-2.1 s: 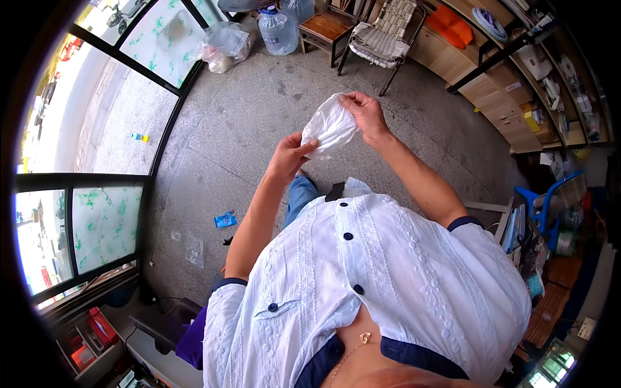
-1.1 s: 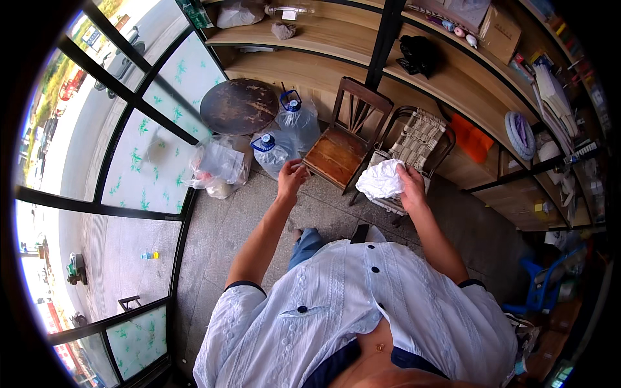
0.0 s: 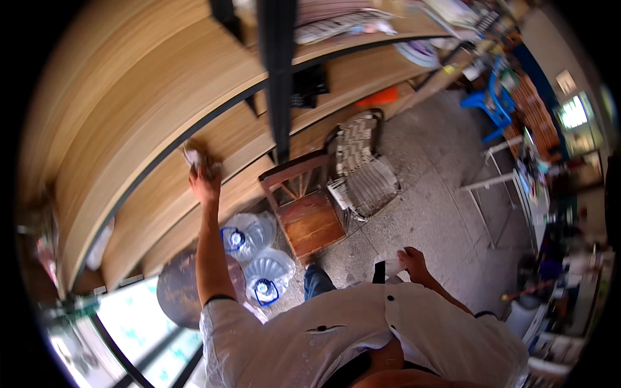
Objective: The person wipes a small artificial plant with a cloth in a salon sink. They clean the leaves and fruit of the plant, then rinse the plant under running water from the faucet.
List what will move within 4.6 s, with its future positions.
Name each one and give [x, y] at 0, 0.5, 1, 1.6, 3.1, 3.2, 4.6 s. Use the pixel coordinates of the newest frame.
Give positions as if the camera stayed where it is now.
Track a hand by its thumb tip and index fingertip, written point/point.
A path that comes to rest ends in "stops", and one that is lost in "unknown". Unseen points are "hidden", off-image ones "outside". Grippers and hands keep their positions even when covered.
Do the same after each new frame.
white wet wipe: [394, 267] [422, 287] [430, 357] [482, 318] [558, 270] [558, 268] [566, 216]
gray cleaning cloth: [199, 160] [413, 249] [472, 310] [512, 266] [554, 260] [555, 259] [566, 206]
left hand: [217, 173]/[206, 163] [402, 236]/[413, 244] [472, 306]/[473, 303] [517, 262]/[514, 264] [554, 255]/[552, 249] [554, 254]/[552, 247] [567, 203]/[566, 206]
right hand: [399, 254]/[398, 254] [428, 287]/[424, 286] [433, 359]/[430, 358] [485, 319]/[481, 319] [559, 266]/[557, 268] [560, 265]/[558, 266] [567, 215]/[566, 215]

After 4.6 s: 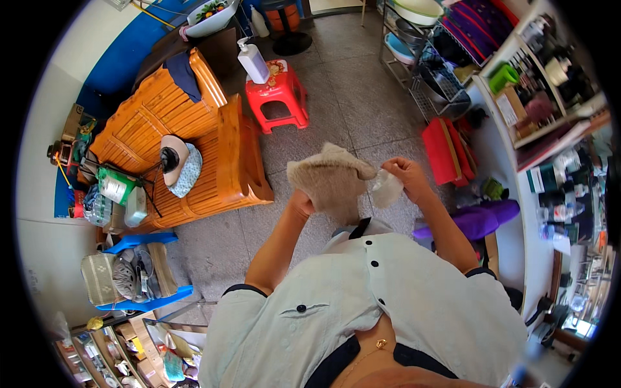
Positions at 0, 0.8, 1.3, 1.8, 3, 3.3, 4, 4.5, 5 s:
white wet wipe: [385, 188] [308, 17] outside outside [214, 12] hidden hidden hidden hidden
gray cleaning cloth: [332, 178] [282, 27] [277, 2] [237, 11] [205, 15] [205, 11] [218, 14] [217, 8] [223, 11]
left hand: [317, 170]/[337, 165] [269, 24]/[285, 24] [266, 3]/[275, 1] [228, 12]/[234, 9] [198, 17]/[199, 18] [201, 12]/[202, 14] [219, 12]/[219, 12] stops
right hand: [387, 168]/[384, 167] [313, 13]/[312, 14] outside outside [221, 6]/[221, 9] [235, 2]/[230, 3] outside stops

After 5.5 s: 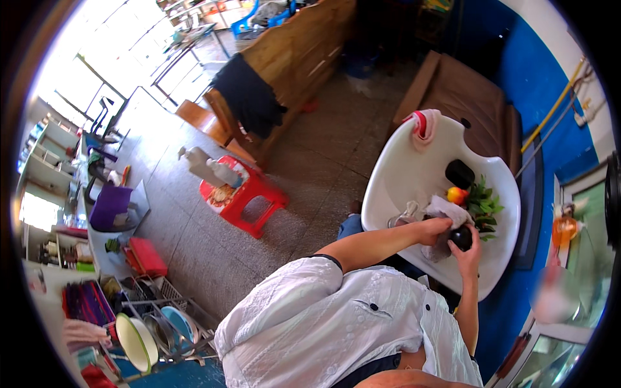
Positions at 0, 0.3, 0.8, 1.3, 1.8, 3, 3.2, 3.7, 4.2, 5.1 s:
gray cleaning cloth: [444, 221] [450, 228] [447, 231] [463, 201] [459, 218] [440, 218] [442, 220] [459, 221] [440, 207] [437, 195]
black handheld spray head: [462, 237] [480, 238] [475, 247] [463, 224] [470, 236] [477, 241] [475, 238] [481, 233] [473, 236] [487, 260]
left hand: [459, 220]/[466, 223] [449, 213]/[453, 215] [463, 214]/[461, 215] [474, 211]/[477, 200] [463, 203]/[468, 217] [444, 204]/[449, 208] [444, 202]/[455, 209] [467, 205]/[464, 214] [453, 195]/[446, 193] [431, 208]/[438, 194]
right hand: [452, 242]/[468, 225] [469, 234]/[485, 227] [460, 246]/[479, 233] [455, 229]/[469, 213] [454, 236]/[470, 223] [460, 240]/[473, 228] [460, 239]/[476, 216] [465, 229]/[478, 216] [459, 235]/[473, 223] [477, 257]/[485, 251]

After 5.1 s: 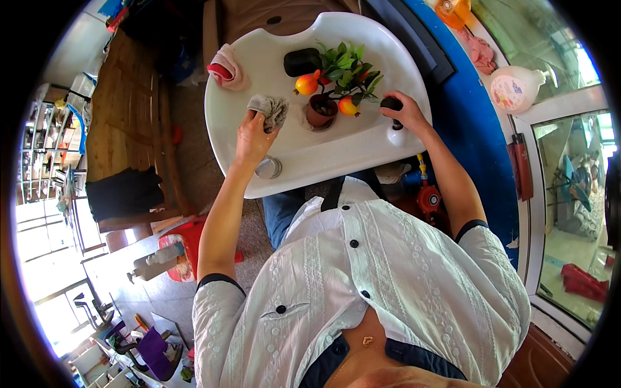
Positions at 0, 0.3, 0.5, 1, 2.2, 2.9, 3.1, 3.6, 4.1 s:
gray cleaning cloth: [269, 111] [270, 115] [272, 116] [270, 96] [269, 113] [268, 107] [268, 113] [258, 103] [268, 107]
left hand: [277, 126]/[269, 110] [270, 120]/[262, 113] [265, 96]/[266, 101] [238, 106]/[249, 112] [263, 99]/[278, 101] [275, 104]/[280, 103] [279, 111]/[277, 110] [258, 98]/[273, 97] [274, 105]/[279, 104]
right hand: [380, 111]/[384, 97] [382, 116]/[387, 100] [329, 122]/[329, 89] [280, 83]/[281, 74] [262, 92]/[265, 96] [254, 97]/[259, 99] [250, 105]/[257, 101] [268, 64]/[263, 73] [254, 98]/[258, 97]

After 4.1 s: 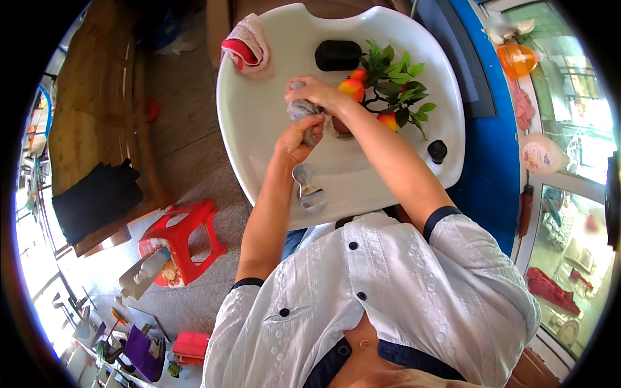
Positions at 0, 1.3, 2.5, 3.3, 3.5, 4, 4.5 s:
gray cleaning cloth: [304, 113] [379, 129] [350, 116] [351, 116] [346, 115] [350, 118] [342, 115]
small artificial potted fruit plant: [383, 89] [383, 89] [371, 91] [375, 95] [370, 93] [371, 94] [366, 89]
left hand: [316, 113]/[317, 111] [370, 136]/[368, 129] [345, 126]/[338, 104] [336, 137]/[337, 108] [335, 135]/[336, 106] [339, 129]/[333, 100] [339, 107]/[326, 108]
right hand: [286, 96]/[289, 95] [393, 117]/[382, 107] [355, 105]/[357, 101] [350, 103]/[355, 104] [346, 104]/[353, 102] [353, 107]/[355, 104] [351, 100]/[337, 101]

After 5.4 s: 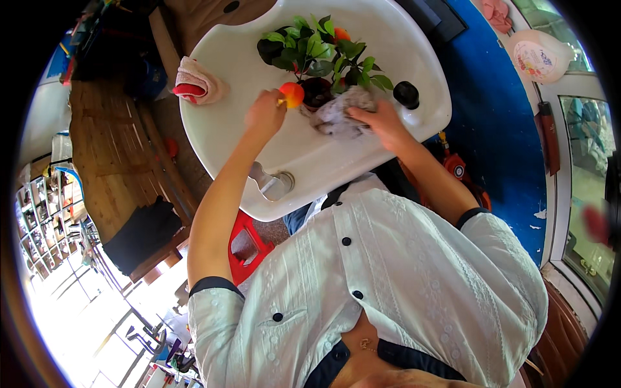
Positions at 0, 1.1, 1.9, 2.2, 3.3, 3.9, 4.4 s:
gray cleaning cloth: [343, 113] [335, 90] [343, 86] [327, 89] [344, 98] [331, 110] [399, 47]
small artificial potted fruit plant: [320, 64] [309, 66] [307, 67] [299, 69] [303, 70] stops
left hand: [285, 104]/[281, 92] [317, 85]/[321, 84] [311, 85]/[321, 83] [314, 88]/[317, 86] [314, 86]/[317, 84] [303, 95]/[312, 91] [308, 95]/[307, 99]
right hand: [350, 115]/[351, 106] [332, 80]/[341, 71] [335, 78]/[345, 72] [326, 87]/[336, 79] [344, 78]/[342, 76] [315, 109]/[326, 92] [403, 9]/[399, 10]

